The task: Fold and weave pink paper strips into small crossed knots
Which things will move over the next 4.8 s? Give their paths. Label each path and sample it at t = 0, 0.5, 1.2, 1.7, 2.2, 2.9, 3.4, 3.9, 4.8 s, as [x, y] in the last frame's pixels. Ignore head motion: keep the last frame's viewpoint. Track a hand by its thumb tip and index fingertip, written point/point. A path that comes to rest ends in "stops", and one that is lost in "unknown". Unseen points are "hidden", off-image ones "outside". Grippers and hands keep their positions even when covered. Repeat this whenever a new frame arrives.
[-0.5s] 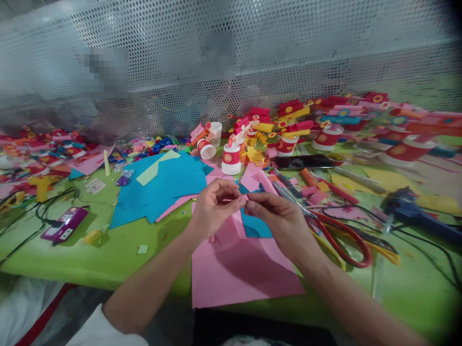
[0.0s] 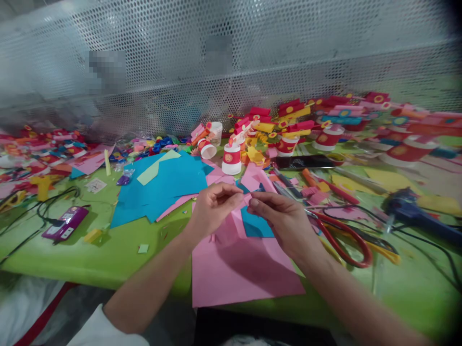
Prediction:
small pink paper strip: [245, 200] [245, 202] [246, 203] [245, 197] [246, 195] [247, 194] [243, 201] [248, 190] [252, 201]
right hand: [251, 199]/[250, 195] [248, 201]/[246, 198] [248, 199]/[246, 198] [246, 198]/[245, 194] [246, 198]/[250, 188] [249, 196]/[252, 197] [250, 202]/[248, 204] [246, 201]/[247, 190] [247, 204]/[257, 215]

